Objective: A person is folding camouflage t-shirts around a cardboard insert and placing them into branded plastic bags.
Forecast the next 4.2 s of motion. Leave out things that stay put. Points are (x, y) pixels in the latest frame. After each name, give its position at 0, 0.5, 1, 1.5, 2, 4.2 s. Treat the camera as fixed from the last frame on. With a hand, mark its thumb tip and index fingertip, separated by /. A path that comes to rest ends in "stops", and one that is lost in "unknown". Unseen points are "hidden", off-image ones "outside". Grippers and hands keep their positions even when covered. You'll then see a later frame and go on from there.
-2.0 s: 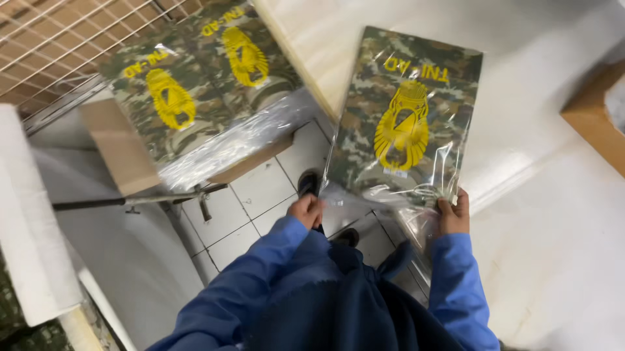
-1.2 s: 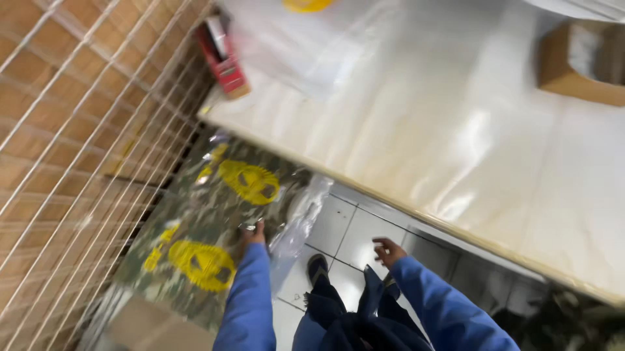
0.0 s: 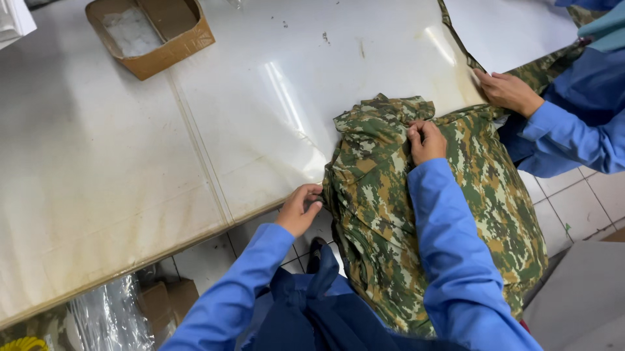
camouflage t-shirt: (400, 200) (391, 179) (307, 220) (65, 270) outside (31, 167)
left hand: (320, 209)/(322, 196) (353, 188)/(337, 165) (291, 211)/(301, 186) outside outside outside
right hand: (410, 132)/(411, 134) (436, 125)/(432, 123) (343, 199)/(345, 169) (396, 181)/(370, 163) (362, 118)/(351, 108) (419, 112)/(415, 106)

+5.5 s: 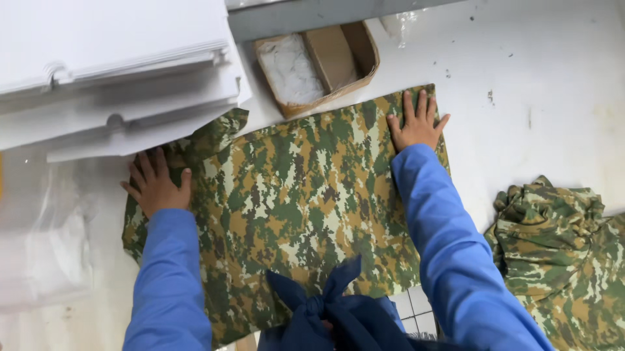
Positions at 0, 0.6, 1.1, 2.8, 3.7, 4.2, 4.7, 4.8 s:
camouflage t-shirt: (293, 210) (289, 211) outside stops
white cardboard insert: hidden hidden (24, 45) (74, 74) (149, 233) outside outside outside
bunch of white cardboard sheets: hidden hidden (33, 55) (101, 82) (176, 224) (244, 82) (104, 98) hidden
left hand: (189, 173)/(158, 152) (187, 258)/(151, 241) outside unknown
right hand: (390, 121)/(406, 97) (436, 253)/(451, 230) (261, 28)/outside outside (311, 206)/(311, 145) (349, 80)/(359, 32) (207, 48)/(212, 3) (219, 140)/(216, 80)

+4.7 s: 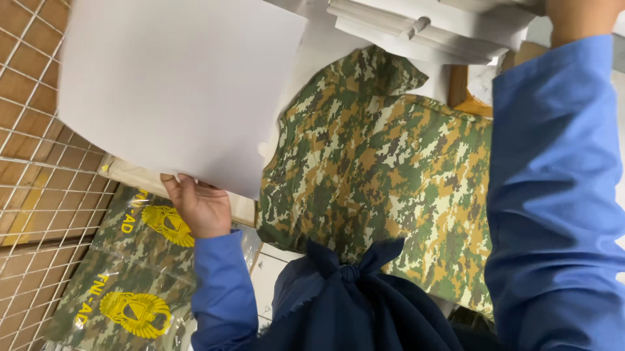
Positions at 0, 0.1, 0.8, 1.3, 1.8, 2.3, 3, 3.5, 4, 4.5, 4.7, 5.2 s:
camouflage t-shirt: (381, 175) (381, 175) (381, 175) (381, 175) (381, 175) (426, 92) (506, 182) (494, 202) (478, 201) (462, 220) (448, 227) (448, 238)
white cardboard insert: (181, 88) (221, 103) (386, 195) (351, 175) (352, 168) (349, 172) (312, 163) stops
left hand: (180, 179)/(167, 169) (200, 191)/(181, 179) (281, 194)/(291, 177) (285, 169)/(279, 163) (318, 154)/(314, 133) (319, 156)/(318, 133) (293, 162)/(303, 164) (284, 168)/(297, 160) (306, 141)/(316, 137) (316, 247)/(299, 222) (321, 255)/(308, 242) (368, 165)/(351, 154)
right hand: (606, 10)/outside (554, 75)/(538, 41) (447, 217)/(464, 200) (419, 200)/(435, 182) (415, 200)/(444, 181) (373, 112)/(376, 100) (538, 168)/(529, 142) (548, 237)/(556, 229) (381, 186)/(374, 173) (375, 219)/(356, 218) (372, 220)/(354, 216) (396, 189)/(389, 193)

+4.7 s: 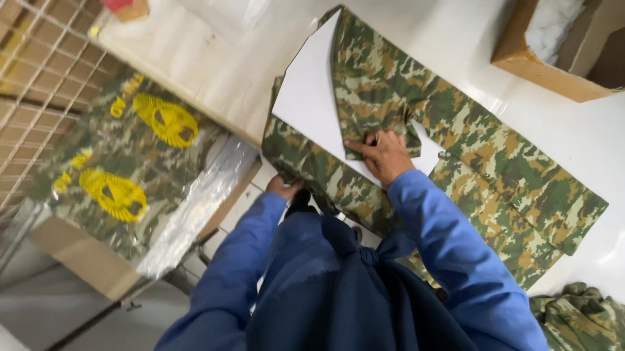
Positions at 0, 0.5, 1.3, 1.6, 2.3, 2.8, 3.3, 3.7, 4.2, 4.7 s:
camouflage t-shirt: (444, 156) (448, 140) (461, 171) (486, 169) (459, 156) (464, 137) (462, 145) (455, 135) (441, 98) (435, 99)
small clear plastic clip: hidden hidden hidden hidden hidden hidden hidden (403, 45) (356, 50) (316, 55)
left hand: (305, 185)/(296, 170) (380, 91)/(365, 79) (380, 168)/(390, 155) (396, 149)/(387, 138) (329, 75)/(322, 74) (321, 93)/(312, 76) (321, 90)/(311, 83) (327, 89)/(317, 79) (333, 91)/(327, 77) (328, 84)/(322, 64)
right hand: (367, 159)/(349, 150) (402, 135)/(393, 142) (472, 301)/(465, 305) (567, 278)/(553, 268) (345, 89)/(349, 76) (364, 62)/(375, 59) (567, 28)/(572, 25) (414, 53)/(417, 42) (313, 60)/(322, 64) (331, 63)/(328, 66)

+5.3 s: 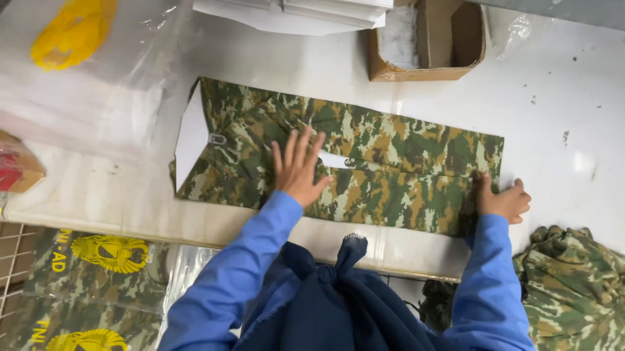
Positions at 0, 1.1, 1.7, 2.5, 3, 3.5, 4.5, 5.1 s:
camouflage t-shirt: (347, 166) (320, 175) (319, 170) (342, 178) (377, 174) (411, 191) stops
white cardboard insert: (192, 137) (294, 102) (289, 102) hidden hidden hidden hidden hidden
clear plastic bag with yellow logo: (73, 49) (73, 49) (73, 49) (73, 49) (73, 49) (106, 54) (222, 137) (239, 141)
left hand: (328, 180)/(313, 139) (270, 154)/(253, 129) (261, 130)/(240, 119) (400, 283)/(412, 272) (299, 205)/(283, 182) (103, 98)/(97, 103) (289, 204)/(285, 204) (282, 188)/(280, 190)
right hand: (479, 179)/(510, 182) (339, 99)/(348, 93) (333, 93)/(343, 78) (452, 181)/(442, 182) (336, 187)/(335, 163) (370, 196)/(372, 171) (302, 188)/(296, 183) (294, 188)/(299, 195)

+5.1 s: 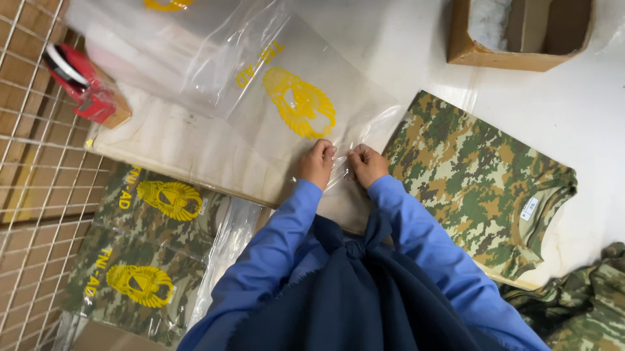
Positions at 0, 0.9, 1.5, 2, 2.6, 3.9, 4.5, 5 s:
camouflage t-shirt: (474, 180) (474, 180) (434, 195) (408, 169) (432, 160) (363, 154) (353, 157) (354, 148)
clear plastic bag with yellow logo: (298, 105) (320, 67) (320, 71) (327, 69) (323, 67) (357, 93) (352, 162) (355, 150)
left hand: (337, 153)/(335, 155) (349, 105)/(331, 90) (346, 133)/(354, 125) (333, 161)/(325, 137) (326, 161)/(312, 158) (310, 172)/(306, 175) (318, 268)/(313, 275) (327, 261)/(319, 246)
right hand: (349, 155)/(352, 163) (358, 141)/(355, 139) (445, 136)/(443, 134) (444, 104)/(443, 107) (363, 184)/(351, 163) (421, 176)/(430, 177) (441, 259)/(450, 262) (455, 231)/(453, 208)

